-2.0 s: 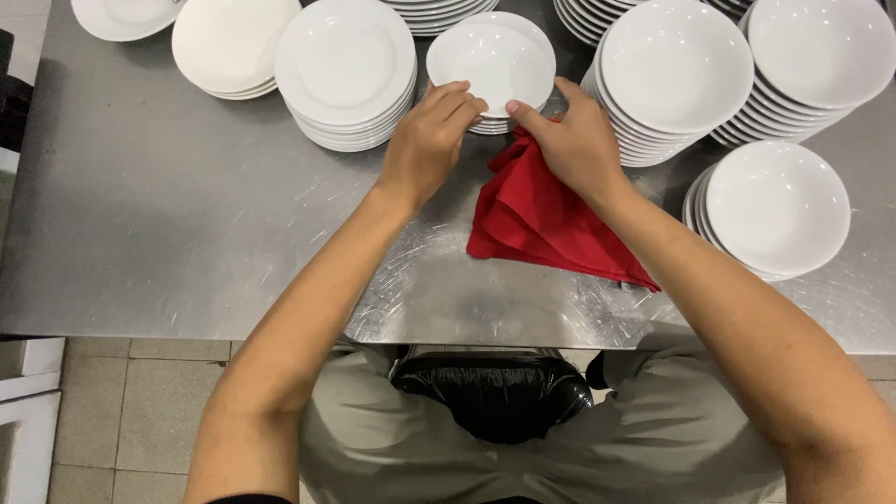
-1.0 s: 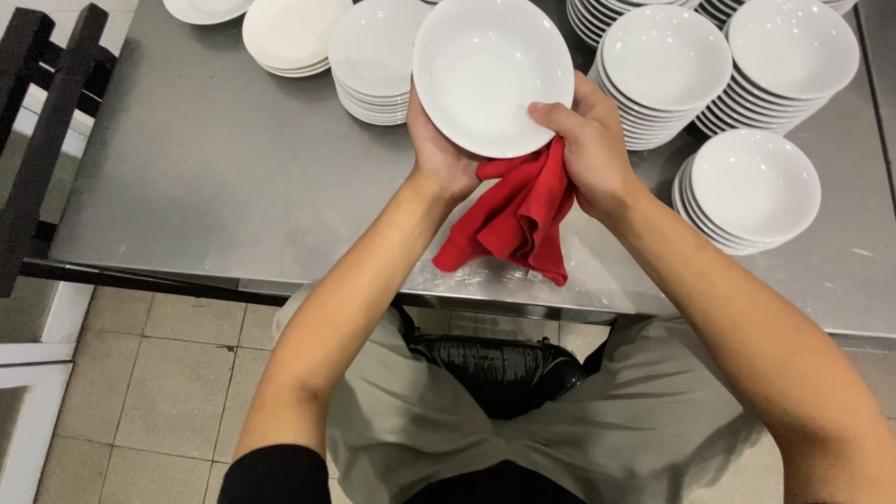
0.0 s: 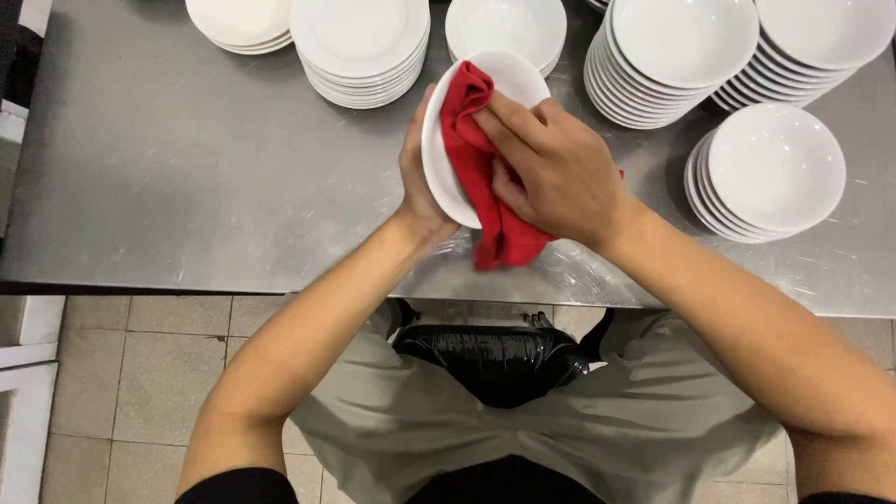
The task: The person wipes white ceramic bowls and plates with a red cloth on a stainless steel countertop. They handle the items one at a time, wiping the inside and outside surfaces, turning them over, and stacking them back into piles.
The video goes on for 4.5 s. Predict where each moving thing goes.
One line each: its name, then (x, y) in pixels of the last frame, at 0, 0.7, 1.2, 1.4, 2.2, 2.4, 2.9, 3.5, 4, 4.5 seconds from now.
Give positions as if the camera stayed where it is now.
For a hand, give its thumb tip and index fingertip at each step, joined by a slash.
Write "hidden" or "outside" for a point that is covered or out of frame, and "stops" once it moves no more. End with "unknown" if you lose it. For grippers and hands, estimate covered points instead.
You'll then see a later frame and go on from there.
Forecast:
white ceramic bowl: (483, 136) (459, 109) (489, 131) (497, 127) (473, 117) (475, 123) (498, 116) (454, 104) (490, 134) (480, 127)
red cloth: (487, 168) (490, 222) (524, 208) (516, 231) (562, 198) (563, 259) (492, 193) (584, 252) (528, 146) (552, 250)
left hand: (422, 92)/(490, 74) (403, 72)/(464, 61) (453, 92)/(512, 82) (449, 91)/(504, 99) (423, 66)/(488, 64) (431, 73)/(492, 79) (468, 107)/(505, 74) (422, 63)/(479, 50) (448, 77)/(512, 91) (436, 81)/(490, 96)
right hand: (498, 151)/(476, 117) (456, 217)/(466, 151) (515, 135)/(521, 71) (503, 180)/(467, 149) (542, 142)/(517, 100) (512, 207)/(489, 178) (525, 112)/(515, 77) (549, 212)/(522, 197) (521, 106)/(469, 110) (516, 211)/(511, 212)

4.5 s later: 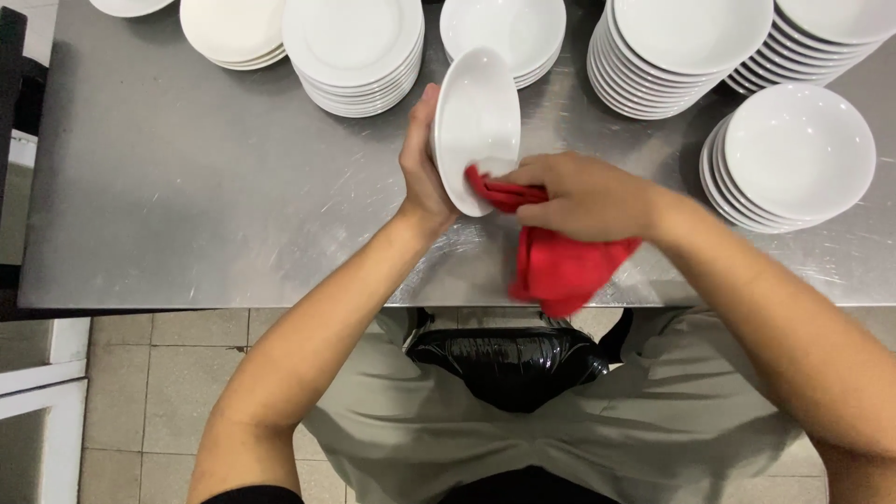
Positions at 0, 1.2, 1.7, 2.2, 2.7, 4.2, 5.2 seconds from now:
white ceramic bowl: (476, 130) (517, 93) (482, 99) (455, 91) (461, 99) (488, 127) (474, 99)
red cloth: (560, 252) (598, 189) (552, 148) (574, 184) (573, 177) (553, 174) (526, 193)
left hand: (428, 87)/(485, 97) (448, 68)/(475, 53) (438, 62)/(452, 39) (409, 60)/(423, 44) (415, 64)/(433, 44) (446, 85)/(481, 81) (411, 75)/(453, 83)
right hand: (520, 214)/(515, 215) (588, 89)/(573, 76) (491, 145)/(508, 72) (505, 135)/(501, 86) (515, 120)/(514, 77) (537, 84)/(532, 55) (469, 150)/(447, 112)

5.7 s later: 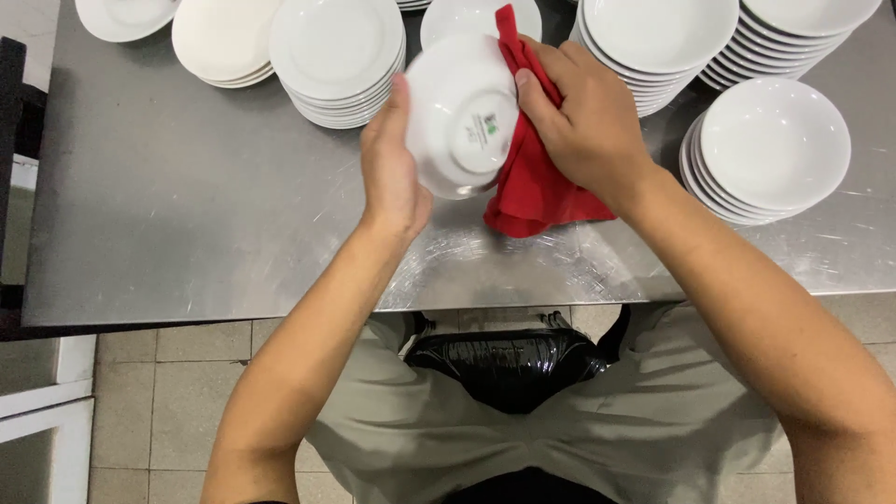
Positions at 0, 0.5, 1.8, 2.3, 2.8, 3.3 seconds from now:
white ceramic bowl: (465, 116) (406, 81) (502, 108) (621, 126) (794, 134) (787, 138)
red cloth: (535, 168) (548, 188) (547, 158) (708, 240) (869, 243) (853, 243)
left hand: (396, 81)/(435, 71) (322, 85)/(341, 71) (499, 139)/(497, 103) (626, 200)/(651, 189) (776, 195)/(805, 191) (773, 189)/(811, 185)
right hand: (526, 74)/(514, 50) (455, 181)/(438, 138) (550, 62)/(539, 76) (689, 139)/(659, 138) (895, 141)/outside (862, 154)/(887, 129)

